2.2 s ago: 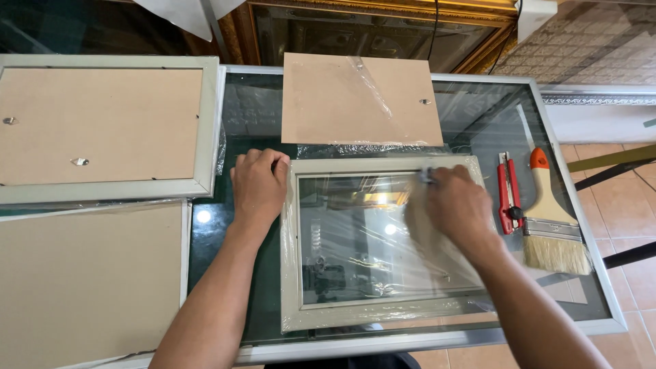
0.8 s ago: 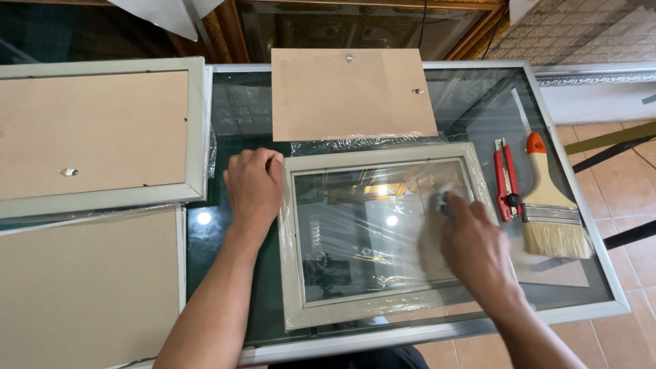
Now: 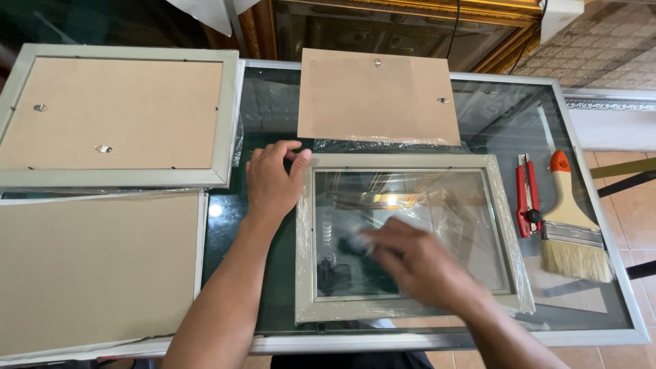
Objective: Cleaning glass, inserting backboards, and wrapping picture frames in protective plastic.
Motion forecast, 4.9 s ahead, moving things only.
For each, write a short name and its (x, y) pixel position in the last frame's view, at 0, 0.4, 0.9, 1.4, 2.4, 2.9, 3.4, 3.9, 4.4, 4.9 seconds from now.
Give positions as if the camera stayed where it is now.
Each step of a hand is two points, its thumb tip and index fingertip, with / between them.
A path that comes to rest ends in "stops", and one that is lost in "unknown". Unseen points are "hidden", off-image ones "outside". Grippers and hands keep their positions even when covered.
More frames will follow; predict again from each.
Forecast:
blue denim rag: (358, 243) (391, 192) (470, 199) (333, 248) (542, 127) stops
wide paintbrush with orange handle tip: (569, 222) (569, 222) (569, 222) (569, 222) (556, 218) (625, 221) (362, 179) (434, 209) (576, 235) (519, 250)
left hand: (307, 153)/(299, 149) (313, 161)/(300, 151) (314, 161)/(301, 152) (312, 160)/(299, 150) (309, 161)/(296, 153) stops
right hand: (378, 254)/(364, 236) (399, 204)/(403, 186) (482, 217)/(478, 197) (342, 278)/(329, 248) (550, 214)/(573, 210) (636, 210)/(617, 201) (349, 184)/(343, 148) (408, 213)/(409, 169) (548, 234)/(550, 198) (501, 258)/(495, 215)

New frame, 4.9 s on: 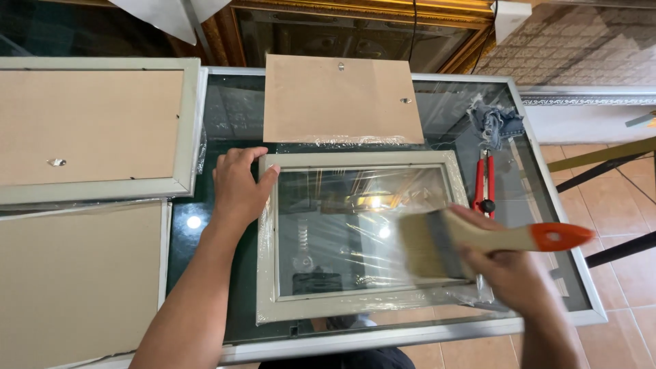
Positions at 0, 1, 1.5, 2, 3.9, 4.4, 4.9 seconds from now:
wide paintbrush with orange handle tip: (477, 241) (423, 182) (405, 219) (361, 284) (548, 226) stops
tulip print insert sheet with brown back: (79, 283) (79, 283) (79, 283) (79, 283) (79, 283) (179, 243) (271, 208)
right hand: (462, 250)/(457, 208) (406, 193)/(395, 172) (387, 236)/(369, 220) (360, 299)/(323, 278) (439, 280)/(458, 234) (439, 280)/(458, 233) (424, 261)/(428, 199)

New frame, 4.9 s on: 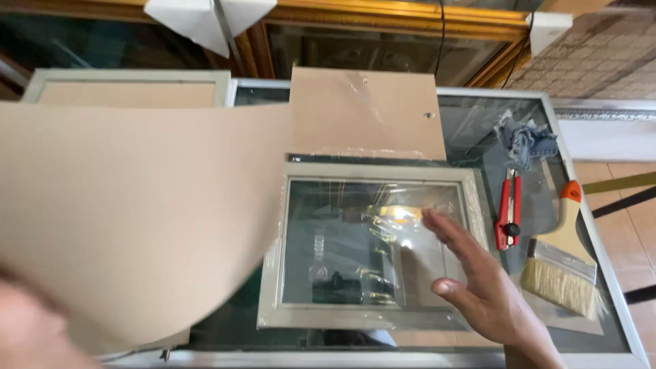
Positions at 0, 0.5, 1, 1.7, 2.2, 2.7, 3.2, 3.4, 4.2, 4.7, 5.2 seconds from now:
tulip print insert sheet with brown back: (269, 218) (364, 184) (392, 194) (397, 198) (372, 243) (369, 246) (372, 240) stops
clear plastic wrap: (367, 138) (367, 138) (367, 138) (367, 138) (367, 138) (367, 138) (367, 138) (360, 136) (347, 116) (362, 233) (362, 230)
right hand: (431, 275)/(438, 210) (466, 181)/(464, 170) (504, 186)/(500, 187) (509, 208)/(505, 197) (462, 218)/(481, 187) (450, 200)/(474, 165) (405, 191)/(423, 150) (386, 162)/(401, 129) (403, 76)/(399, 83) (435, 261)/(424, 253) (405, 261)/(392, 236)

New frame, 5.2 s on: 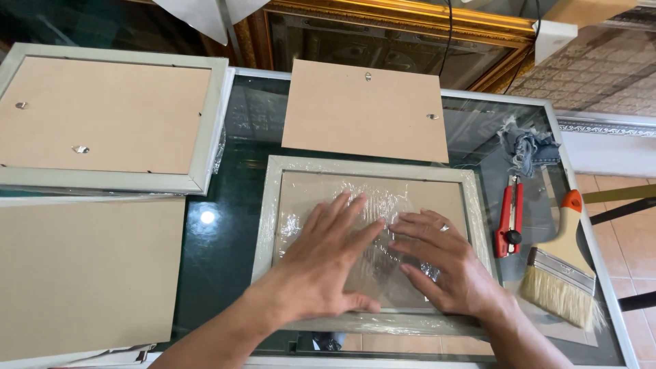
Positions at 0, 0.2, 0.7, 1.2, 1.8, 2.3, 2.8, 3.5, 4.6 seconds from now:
brown backboard with metal hangers: (366, 111) (366, 111) (366, 111) (366, 111) (362, 111) (381, 39) (372, 263) (372, 241) (372, 241)
clear plastic wrap: (369, 234) (367, 230) (378, 233) (369, 235) (353, 228) (356, 229) hidden hidden hidden
left hand: (377, 310)/(377, 223) (372, 343)/(382, 251) (367, 331)/(382, 288) (375, 331)/(382, 288) (382, 308)/(380, 293) (381, 317)/(383, 286) (362, 332)/(371, 298) (369, 323)/(376, 298) (296, 258)/(287, 222)
right hand: (406, 268)/(395, 243) (411, 265)/(401, 242) (410, 264)/(400, 249) (402, 185)/(399, 154) (353, 104)/(377, 68) (393, 12)/(421, 5) (357, 208)/(375, 196) (397, 300)/(362, 237) (442, 259)/(450, 229)

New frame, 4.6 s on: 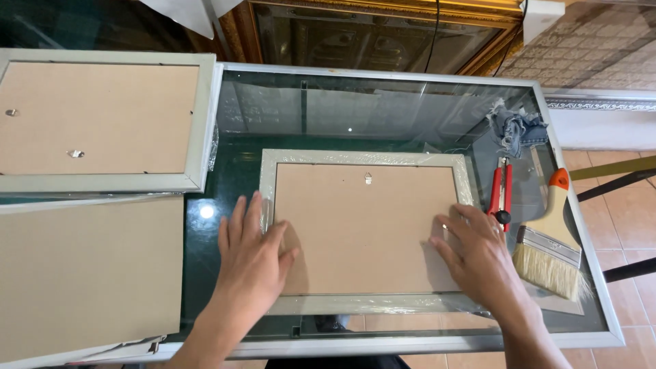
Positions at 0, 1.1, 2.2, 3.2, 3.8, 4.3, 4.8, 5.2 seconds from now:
left hand: (294, 251)/(282, 216) (313, 167)/(311, 165) (299, 172)/(293, 169) (302, 303)/(301, 296) (301, 295)/(297, 297) (299, 295)/(292, 295) (277, 249)/(252, 231) (276, 241)/(244, 225)
right hand: (435, 243)/(441, 214) (421, 171)/(422, 166) (452, 179)/(452, 176) (450, 303)/(448, 292) (444, 290)/(446, 286) (443, 290)/(444, 289) (467, 249)/(486, 224) (462, 240)/(475, 227)

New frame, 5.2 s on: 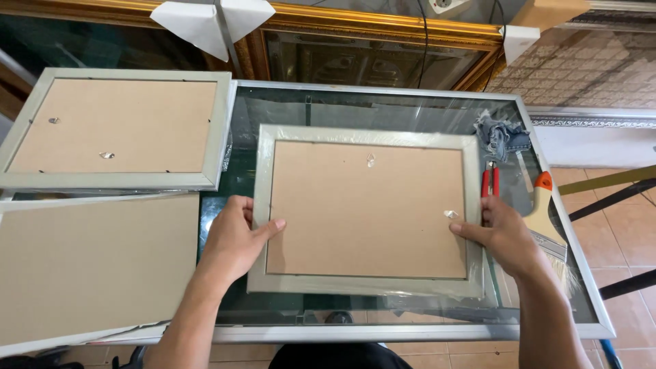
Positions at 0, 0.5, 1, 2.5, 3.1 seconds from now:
white picture frame with glass: (368, 211) (354, 257) (347, 231) (122, 115) (143, 112)
tulip print insert sheet with brown back: hidden (358, 257) (346, 231) (122, 112) (143, 112)
left hand: (283, 221)/(255, 208) (265, 255)/(225, 235) (271, 306)/(277, 252) (75, 154)/(73, 132) (192, 152)/(174, 153)
right hand: (455, 226)/(468, 216) (485, 260)/(508, 238) (467, 240)/(475, 226) (461, 328)/(452, 325) (436, 306)/(444, 303)

